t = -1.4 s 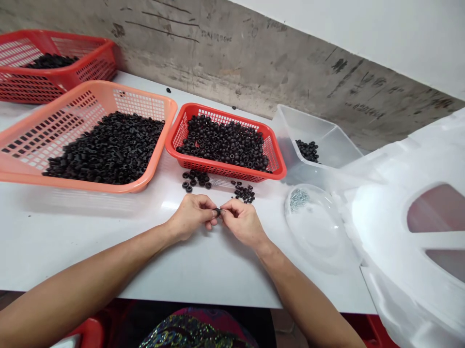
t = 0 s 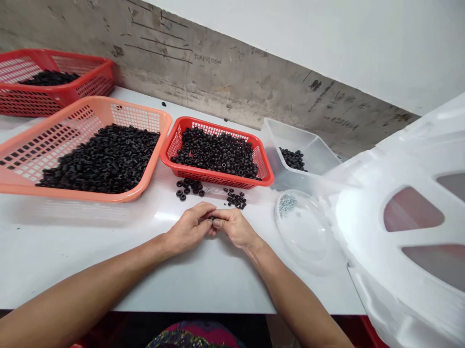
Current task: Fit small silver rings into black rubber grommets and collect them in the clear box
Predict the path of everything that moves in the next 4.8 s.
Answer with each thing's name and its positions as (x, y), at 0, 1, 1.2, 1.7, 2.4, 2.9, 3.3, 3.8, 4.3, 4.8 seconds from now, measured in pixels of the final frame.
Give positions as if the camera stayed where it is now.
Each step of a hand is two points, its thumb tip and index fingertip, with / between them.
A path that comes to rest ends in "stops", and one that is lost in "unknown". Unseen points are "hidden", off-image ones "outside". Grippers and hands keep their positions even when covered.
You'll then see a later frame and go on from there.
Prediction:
left hand: (210, 222)/(219, 217) (196, 197)/(206, 189) (197, 197)/(204, 194) (198, 199)/(203, 201) (201, 201)/(204, 202) (201, 201)/(206, 199) (203, 201)/(206, 200) (200, 194)/(201, 190) (204, 198)/(204, 193) (208, 205)/(210, 200)
right hand: (210, 222)/(202, 221) (239, 198)/(231, 197) (237, 201)/(228, 202) (232, 207)/(225, 205) (227, 198)/(219, 190) (225, 203)/(220, 198) (214, 206)/(211, 209) (227, 199)/(219, 197) (215, 193)/(216, 193) (213, 202)/(209, 201)

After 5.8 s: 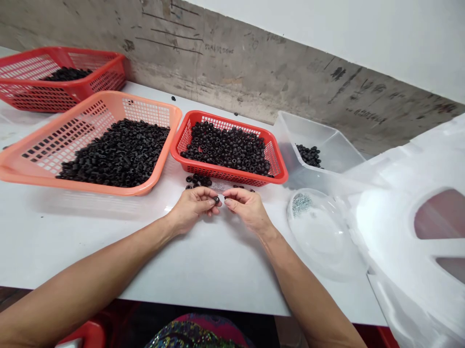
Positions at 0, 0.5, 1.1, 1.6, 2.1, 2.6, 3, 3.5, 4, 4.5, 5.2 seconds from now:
black rubber grommet: (217, 200) (218, 202) (218, 202) (218, 204) (218, 207) (216, 209) (220, 208) (221, 210) (220, 207) (220, 203) (215, 208)
left hand: (220, 201)/(219, 196) (220, 203)/(220, 197) (221, 203)/(222, 200) (218, 206)/(221, 202) (217, 210)/(221, 209) (214, 210)/(217, 213) (219, 209)/(226, 211) (221, 208)/(224, 196) (224, 214)/(231, 209) (219, 202)/(223, 193) (227, 209)/(226, 194)
right hand: (226, 200)/(224, 196) (223, 202)/(224, 201) (225, 202)/(222, 201) (227, 205)/(220, 207) (224, 208)/(222, 210) (221, 210)/(218, 213) (223, 212)/(219, 206) (222, 212)/(212, 205) (211, 217)/(207, 216) (225, 206)/(215, 196) (221, 211)/(214, 203)

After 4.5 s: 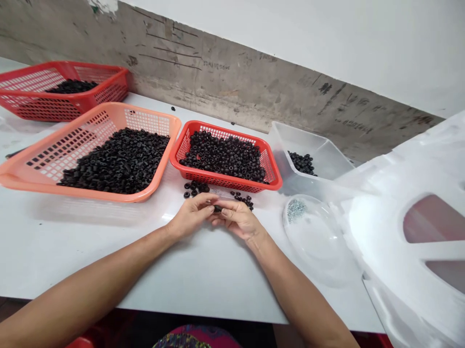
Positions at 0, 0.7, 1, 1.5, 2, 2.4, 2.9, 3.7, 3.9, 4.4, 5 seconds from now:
left hand: (216, 208)/(221, 199) (224, 214)/(223, 200) (221, 215)/(223, 213) (210, 194)/(220, 197) (211, 196)/(222, 202) (216, 204)/(221, 205) (184, 183)/(189, 181) (194, 190)/(196, 186) (196, 193)/(198, 184) (196, 202)/(203, 187) (205, 218)/(215, 198)
right hand: (222, 212)/(212, 202) (218, 217)/(212, 209) (213, 219)/(209, 213) (220, 209)/(208, 203) (218, 214)/(210, 206) (315, 154)/(321, 146) (258, 200)/(252, 196) (241, 203)/(229, 194) (226, 202)/(215, 194) (226, 212)/(214, 210) (261, 192)/(264, 205)

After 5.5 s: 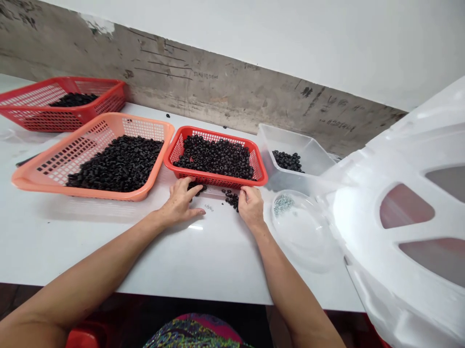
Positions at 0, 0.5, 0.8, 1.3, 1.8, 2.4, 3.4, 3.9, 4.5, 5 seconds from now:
black rubber grommet: hidden hidden hidden hidden hidden (199, 199) (205, 205) (207, 208) (208, 208) (209, 211)
left hand: (201, 208)/(203, 188) (188, 202)/(193, 202) (191, 200)/(195, 205) (197, 198)/(201, 199) (204, 213)/(207, 214) (198, 197)/(203, 195) (207, 207)/(209, 201) (209, 208)/(209, 203) (210, 210)/(208, 206) (212, 212)/(209, 209)
right hand: (244, 191)/(239, 191) (249, 192)/(241, 188) (243, 193)/(236, 191) (239, 194)/(232, 190) (245, 205)/(243, 210) (240, 207)/(236, 208) (217, 203)/(214, 207) (214, 204)/(213, 210) (211, 210)/(211, 216) (211, 211)/(211, 215)

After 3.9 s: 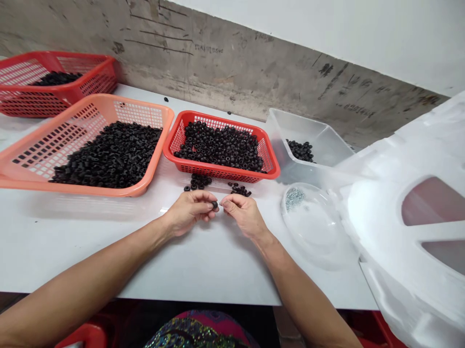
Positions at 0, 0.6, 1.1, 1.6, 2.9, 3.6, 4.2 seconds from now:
left hand: (216, 206)/(216, 200) (218, 207)/(214, 203) (220, 211)/(216, 206) (217, 204)/(219, 199) (218, 208)/(220, 204) (216, 213)/(220, 211) (213, 216)/(218, 216)
right hand: (222, 201)/(221, 207) (219, 208)/(218, 213) (218, 208)/(219, 213) (225, 201)/(217, 203) (224, 209)/(219, 211) (223, 212)/(221, 215) (220, 213)/(219, 216)

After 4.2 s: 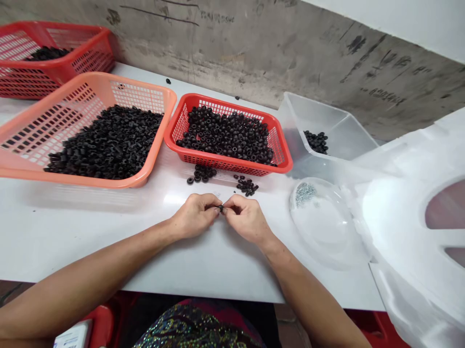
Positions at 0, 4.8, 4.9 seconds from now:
left hand: (218, 211)/(223, 212) (207, 182)/(206, 169) (198, 185)/(199, 175)

